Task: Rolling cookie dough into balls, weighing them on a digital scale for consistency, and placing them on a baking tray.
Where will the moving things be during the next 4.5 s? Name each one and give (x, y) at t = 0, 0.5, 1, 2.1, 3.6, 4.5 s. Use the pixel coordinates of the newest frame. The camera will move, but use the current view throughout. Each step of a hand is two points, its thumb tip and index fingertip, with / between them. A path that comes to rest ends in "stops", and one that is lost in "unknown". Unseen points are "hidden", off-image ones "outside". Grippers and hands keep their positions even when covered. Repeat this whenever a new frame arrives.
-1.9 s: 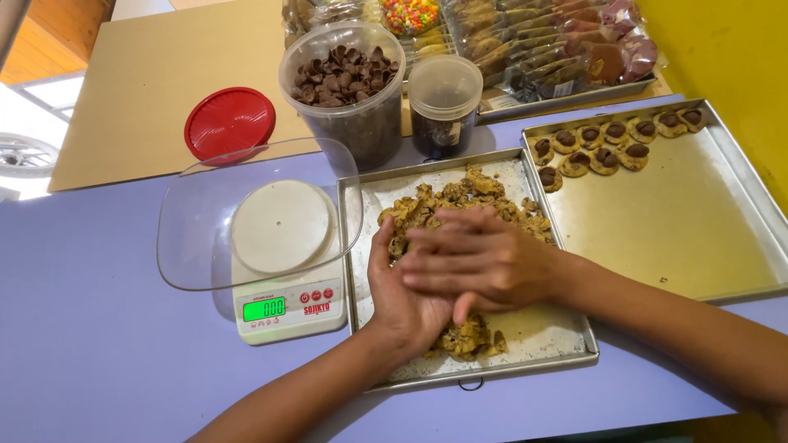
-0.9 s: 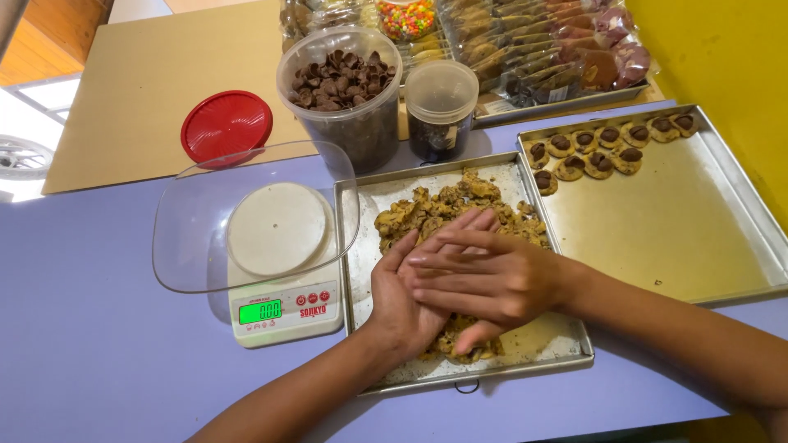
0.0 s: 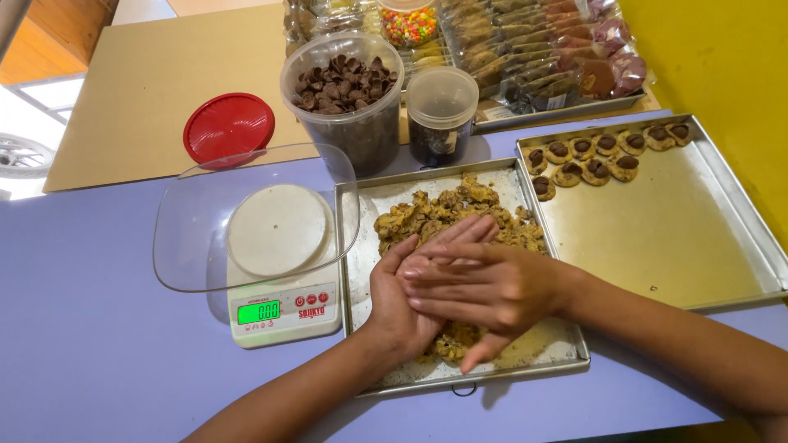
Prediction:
small cookie dough ball: hidden (430, 261) hidden (433, 263) hidden (433, 289)
left hand: (415, 234)/(477, 219) (416, 241)/(460, 225) (419, 239)/(475, 220) (427, 239)/(463, 227) (404, 227)/(463, 221) (387, 220)/(478, 209)
right hand: (459, 379)/(414, 300) (450, 320)/(421, 242) (468, 373)/(430, 313) (461, 307)/(426, 242) (427, 374)/(380, 261) (410, 335)/(381, 242)

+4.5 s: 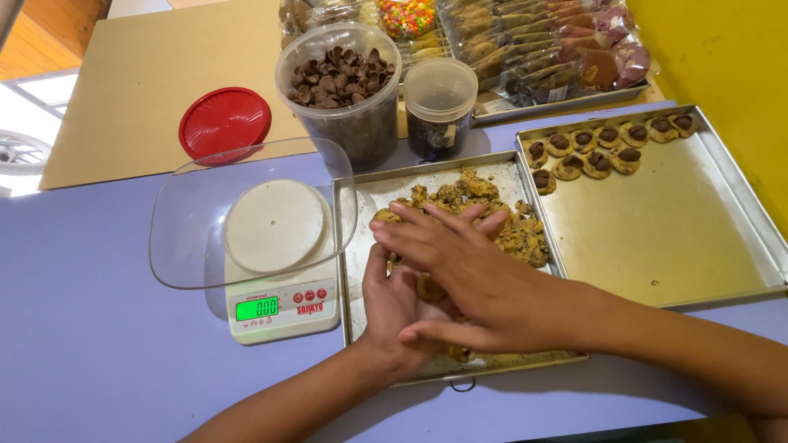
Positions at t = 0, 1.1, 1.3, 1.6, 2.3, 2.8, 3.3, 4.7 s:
small cookie dough ball: (430, 287) (420, 261) (425, 269) (336, 215) (271, 217) (267, 213) (267, 213) (295, 209)
left hand: (384, 217)/(476, 204) (379, 230)/(430, 215) (376, 229)/(442, 199) (403, 243)/(451, 224) (398, 243)/(455, 219) (405, 242)/(467, 227) (410, 243)/(463, 235) (413, 260)/(460, 224)
right hand: (407, 334)/(376, 240) (428, 283)/(408, 251) (434, 280)/(426, 257) (343, 228)/(329, 212) (273, 209)/(256, 211) (262, 211)/(252, 197) (266, 207)/(253, 201) (301, 214)/(284, 202)

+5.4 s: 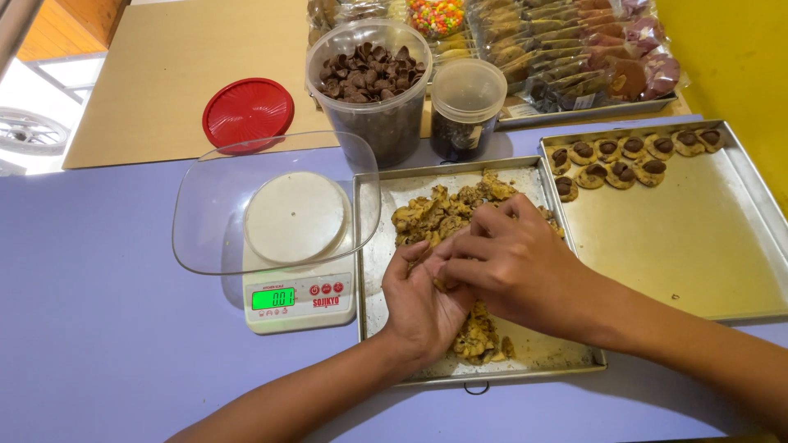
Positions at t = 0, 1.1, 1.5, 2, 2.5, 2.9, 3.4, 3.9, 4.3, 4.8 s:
left hand: (427, 245)/(479, 222) (427, 230)/(480, 225) (426, 226)/(488, 224) (417, 224)/(487, 221) (419, 220)/(502, 216) (417, 220)/(485, 219) (421, 218)/(498, 213) (417, 218)/(486, 217) (418, 217)/(492, 214) (421, 216)/(496, 221)
right hand: (456, 263)/(448, 272) (477, 250)/(445, 255) (481, 215)/(480, 202) (468, 284)/(440, 273) (461, 274)/(450, 266) (473, 266)/(440, 267) (462, 268)/(458, 266) (485, 261)/(449, 262) (489, 249)/(471, 267) (494, 218)/(495, 204)

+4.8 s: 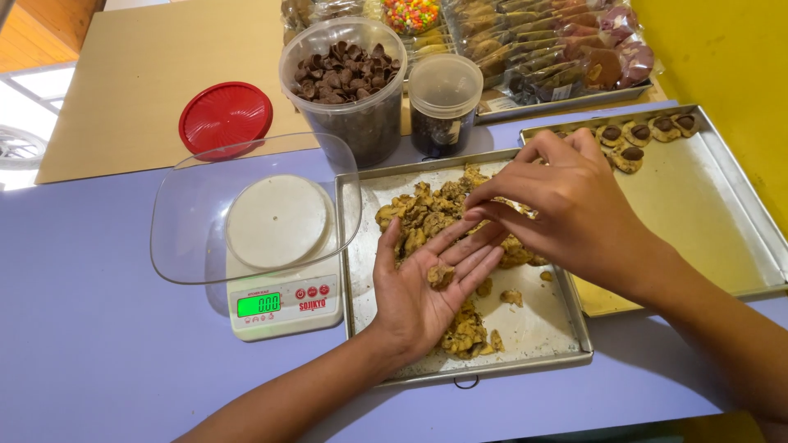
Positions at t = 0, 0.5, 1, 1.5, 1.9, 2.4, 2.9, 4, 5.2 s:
small cookie dough ball: (440, 277) (440, 276) hidden hidden hidden (431, 259) hidden (429, 277) hidden
left hand: (401, 217)/(478, 217) (394, 215)/(474, 222) (391, 217)/(478, 210) (386, 217)/(474, 206) (386, 219)/(475, 210) (387, 220)/(467, 213) (406, 221)/(482, 215) (419, 230)/(462, 210) (426, 229)/(451, 232)
right hand: (473, 215)/(474, 202) (465, 280)/(432, 253) (472, 319)/(415, 266) (456, 287)/(424, 265) (426, 313)/(411, 276) (457, 308)/(413, 241) (474, 360)/(428, 293) (453, 337)/(410, 258) (486, 321)/(437, 247)

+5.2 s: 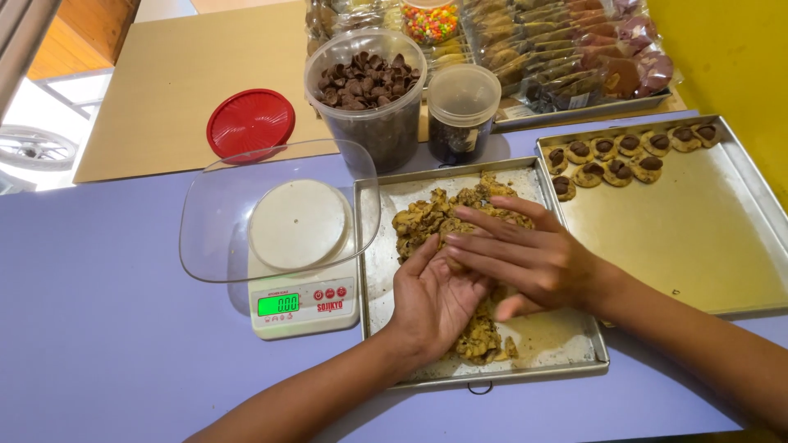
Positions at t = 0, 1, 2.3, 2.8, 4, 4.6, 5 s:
small cookie dough ball: hidden (444, 291) (294, 217) (296, 221) (298, 223) (346, 239) (444, 295)
left hand: (441, 235)/(465, 238) (440, 237)/(457, 251) (424, 245)/(475, 225) (429, 242)/(477, 222) (429, 242)/(483, 226) (407, 233)/(465, 220) (408, 227)/(471, 246)
right hand: (499, 327)/(451, 253) (460, 297)/(435, 245) (300, 221)/(293, 215) (291, 212)/(274, 205) (302, 225)/(287, 218) (347, 243)/(351, 234) (451, 323)/(446, 298)

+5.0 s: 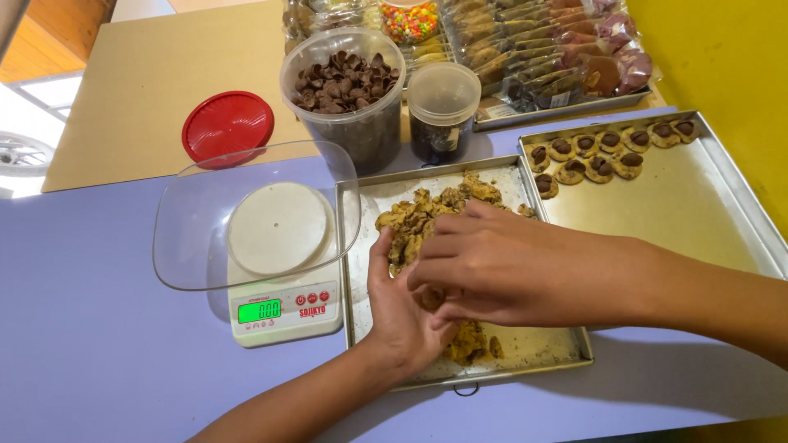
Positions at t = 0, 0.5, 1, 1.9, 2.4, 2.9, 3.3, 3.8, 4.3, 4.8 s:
small cookie dough ball: (428, 297) hidden hidden (436, 309) (471, 270) (665, 149) (648, 160) stops
left hand: (391, 228)/(455, 245) (385, 240)/(503, 228) (385, 248)/(487, 220) (371, 233)/(461, 214) (377, 228)/(448, 210) (387, 226)/(459, 208) (391, 227)/(464, 212) (397, 229)/(465, 217) (373, 231)/(425, 220) (371, 232)/(409, 246)
right hand: (436, 324)/(430, 299) (387, 298)/(418, 304) (377, 315)/(420, 309) (435, 297)/(423, 278) (486, 267)/(474, 253) (670, 141)/(671, 139) (653, 155)/(654, 156) (652, 157)/(659, 154) (651, 126)/(670, 124) (482, 172)/(479, 163)

